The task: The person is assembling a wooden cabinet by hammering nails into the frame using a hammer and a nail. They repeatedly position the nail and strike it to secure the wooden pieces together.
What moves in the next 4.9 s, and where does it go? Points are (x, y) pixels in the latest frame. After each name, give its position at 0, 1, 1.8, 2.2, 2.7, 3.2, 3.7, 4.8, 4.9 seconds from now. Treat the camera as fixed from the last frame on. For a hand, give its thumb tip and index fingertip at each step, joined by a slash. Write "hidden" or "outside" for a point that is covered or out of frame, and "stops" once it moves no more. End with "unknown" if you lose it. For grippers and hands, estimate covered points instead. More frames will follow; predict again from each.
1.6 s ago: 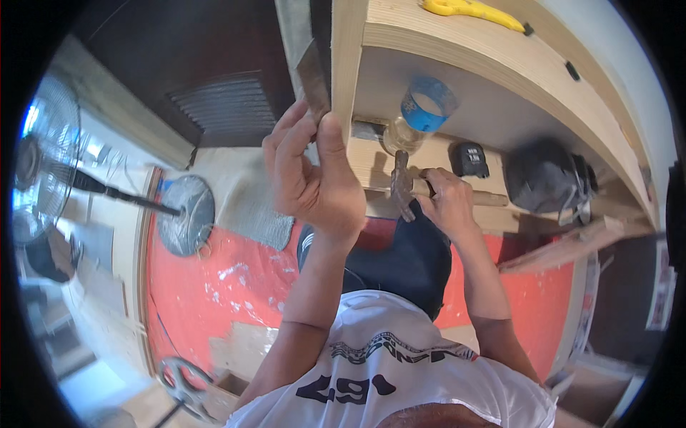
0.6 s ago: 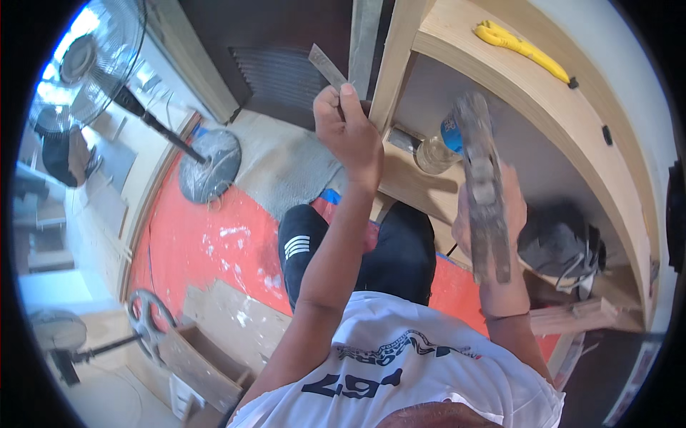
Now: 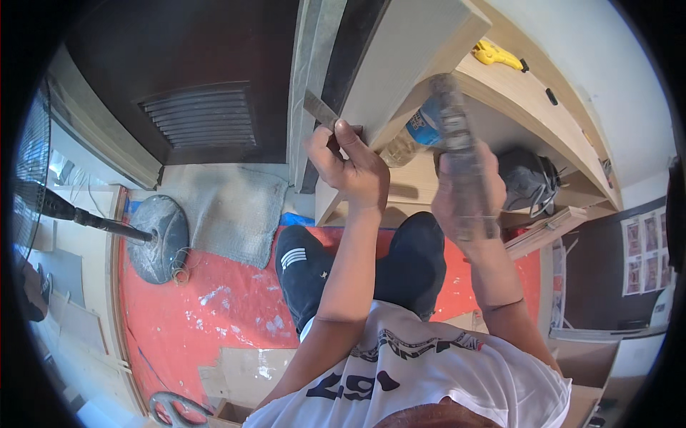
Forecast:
claw hammer with wooden handle: (463, 160) (478, 152) (516, 89) (522, 69) (430, 191) (398, 190) (387, 185) (415, 175) (415, 172)
flat metal chisel blade: (323, 112) (320, 109) (317, 102) (311, 101) (313, 101) (294, 139) (411, 156) (442, 116) (441, 112)
left hand: (341, 124)/(335, 128) (339, 120)/(333, 124) (332, 117)/(324, 118) (331, 115)/(324, 119) (331, 116)/(326, 119) (329, 153)/(312, 151) (443, 136)/(402, 118) (458, 125)/(439, 105) (456, 123)/(445, 101)
right hand: (430, 169)/(453, 134) (459, 157)/(460, 144) (429, 73)/(485, 64) (448, 69)/(482, 68) (425, 195)/(432, 186) (400, 194)/(403, 184) (389, 193)/(391, 187) (413, 190)/(407, 180) (411, 189)/(404, 177)

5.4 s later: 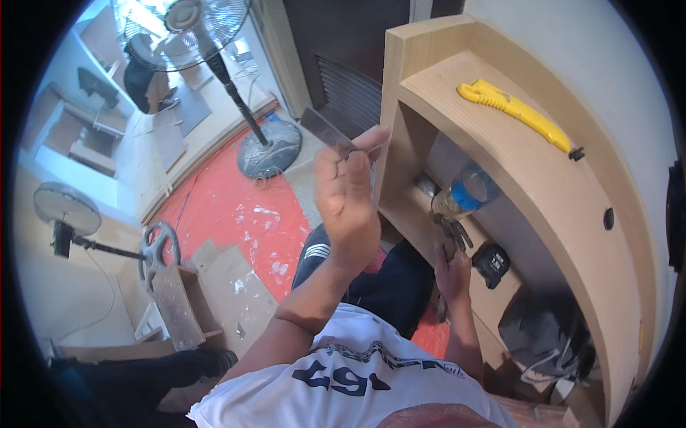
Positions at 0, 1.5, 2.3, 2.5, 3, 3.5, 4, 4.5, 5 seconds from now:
claw hammer with wooden handle: (451, 236) (443, 236) (439, 234) (446, 242) hidden hidden hidden (452, 267) (451, 227)
flat metal chisel blade: (330, 134) (376, 189) (396, 116) (415, 124) (428, 128) (430, 126) (426, 123) (363, 195) (362, 224)
left hand: (361, 156)/(369, 147) (367, 198)/(362, 192) (391, 143)/(384, 138) (401, 147)/(393, 141) (410, 152)/(401, 141) (409, 151)/(401, 139) (406, 149)/(397, 139) (358, 206)/(359, 206) (357, 230)/(358, 230)
right hand: (439, 245)/(443, 249) (432, 239)/(445, 247) (432, 239)/(445, 244) (437, 246)/(448, 246) (438, 252)/(448, 247) (435, 248)/(446, 248) (433, 245)/(445, 244) (429, 262)/(439, 265) (423, 210)/(458, 210)

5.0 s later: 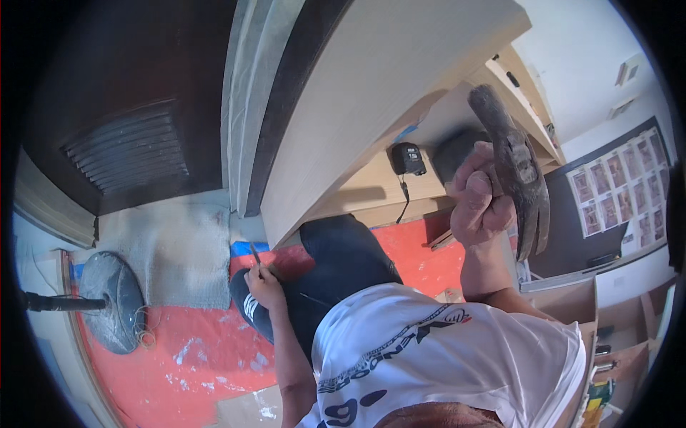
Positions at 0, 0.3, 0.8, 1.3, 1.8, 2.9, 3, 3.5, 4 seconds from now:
claw hammer with wooden handle: (512, 171) (550, 212) (538, 169) (517, 160) (545, 214) (392, 211) (370, 204) (338, 190) (375, 181)
flat metal chisel blade: (256, 257) (257, 256) (258, 255) (259, 255) (260, 253) (252, 257) (247, 263) (251, 278) (251, 272)
left hand: (261, 266)/(261, 265) (263, 265)/(263, 265) (263, 263)/(262, 263) (263, 264)/(264, 265) (264, 263)/(265, 265) (257, 266)/(259, 268) (255, 272)/(258, 274) (260, 287)/(256, 287) (258, 282)/(255, 284)
right hand: (471, 178)/(469, 154) (500, 186)/(478, 175) (491, 157)/(479, 162) (491, 172)/(481, 161) (472, 164)/(469, 157) (397, 206)/(404, 191) (380, 215)/(384, 195) (347, 195)/(352, 181) (465, 111)/(496, 79)

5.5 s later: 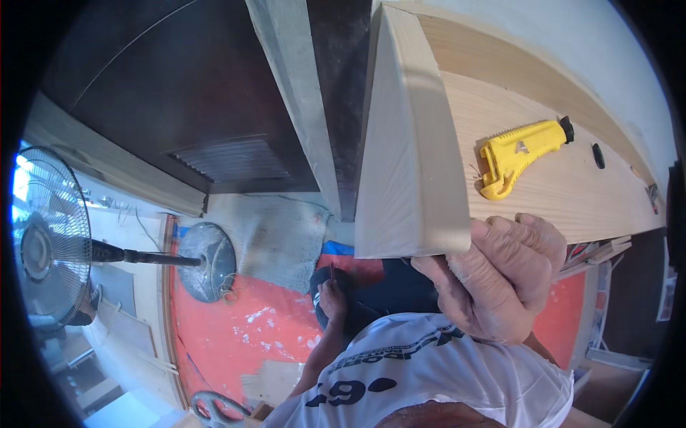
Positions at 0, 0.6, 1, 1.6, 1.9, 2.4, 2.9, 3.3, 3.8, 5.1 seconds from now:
claw hammer with wooden handle: (428, 245) (428, 245) (428, 245) (428, 245) (428, 245) (436, 232) (434, 248) (453, 267) (458, 279) (463, 287)
flat metal chisel blade: (332, 275) (307, 275) (304, 297) (289, 295) (307, 298) (341, 273) (404, 224) (419, 225) (426, 232) (431, 228)
left hand: (334, 282)/(332, 282) (314, 286)/(312, 286) (312, 304)/(312, 306) (302, 304)/(306, 305) (316, 304)/(315, 305) (398, 259)/(387, 267) (398, 252)/(388, 259) (402, 254)/(394, 260) (409, 263)/(399, 268) (414, 265)/(402, 262)
right hand: (421, 261)/(457, 244) (435, 288)/(438, 269) (442, 295)/(444, 279) (439, 300)/(454, 276) (474, 325)/(487, 323) (440, 247)/(446, 222) (437, 255)/(441, 238) (457, 279)/(459, 264) (458, 287)/(460, 271) (461, 295)/(464, 277)

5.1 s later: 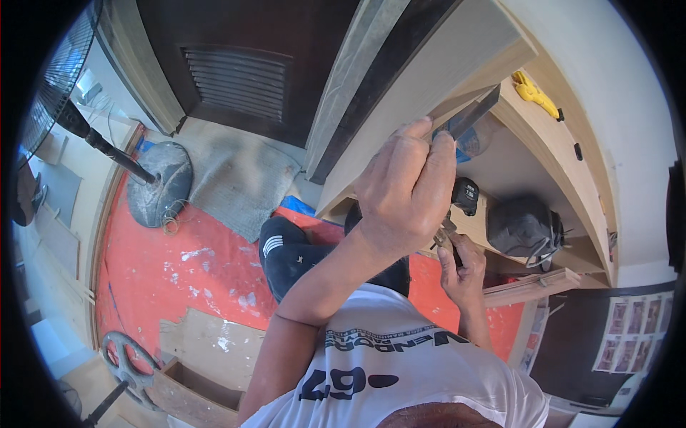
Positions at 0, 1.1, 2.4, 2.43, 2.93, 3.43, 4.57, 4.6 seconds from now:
claw hammer with wooden handle: (445, 238) (424, 230) (429, 254) (429, 254) (432, 256) (434, 257) (528, 211) (526, 211)
flat metal chisel blade: (472, 112) (412, 92) (472, 119) (473, 119) (470, 115) (473, 114) stops
left hand: (441, 154)/(441, 136) (412, 125)/(400, 120) (438, 154)/(437, 142) (438, 154)/(437, 142) (433, 159)/(436, 142) (429, 155)/(432, 135) (439, 144)/(441, 133) (439, 147)/(441, 134)
right hand: (439, 249)/(444, 232) (432, 258)/(436, 239) (420, 259)/(425, 242) (420, 260)/(425, 242) (414, 263)/(418, 245) (426, 261)/(431, 242) (497, 246)/(491, 229) (494, 246)/(490, 228)

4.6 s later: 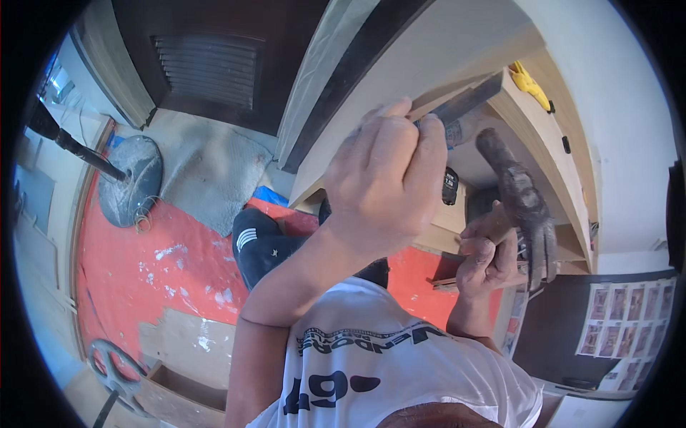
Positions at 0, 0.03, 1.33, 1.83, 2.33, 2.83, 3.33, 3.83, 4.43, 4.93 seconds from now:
claw hammer with wooden handle: (517, 203) (514, 202) (465, 213) (506, 192) (537, 197) (534, 197) (512, 192) (506, 190) (542, 189) (532, 188)
flat metal chisel blade: (467, 101) (468, 99) (425, 96) (458, 96) (474, 101) (485, 107) (483, 95) (478, 97) (477, 97) (491, 104)
left hand: (425, 132)/(428, 120) (425, 135)/(428, 121) (410, 142)/(422, 137) (422, 149)/(438, 126) (426, 159)/(428, 153) (437, 168)/(449, 147) (434, 159)/(449, 149) (435, 154)/(444, 154) (434, 162)/(434, 136) (442, 164)/(455, 149)
right hand: (484, 239)/(476, 220) (481, 239)/(475, 219) (457, 237)/(478, 204) (483, 228)/(495, 200) (509, 238)/(512, 209) (507, 236)/(506, 211) (497, 230)/(491, 212) (494, 229)/(493, 204) (516, 231)/(513, 201) (507, 230)/(510, 201)

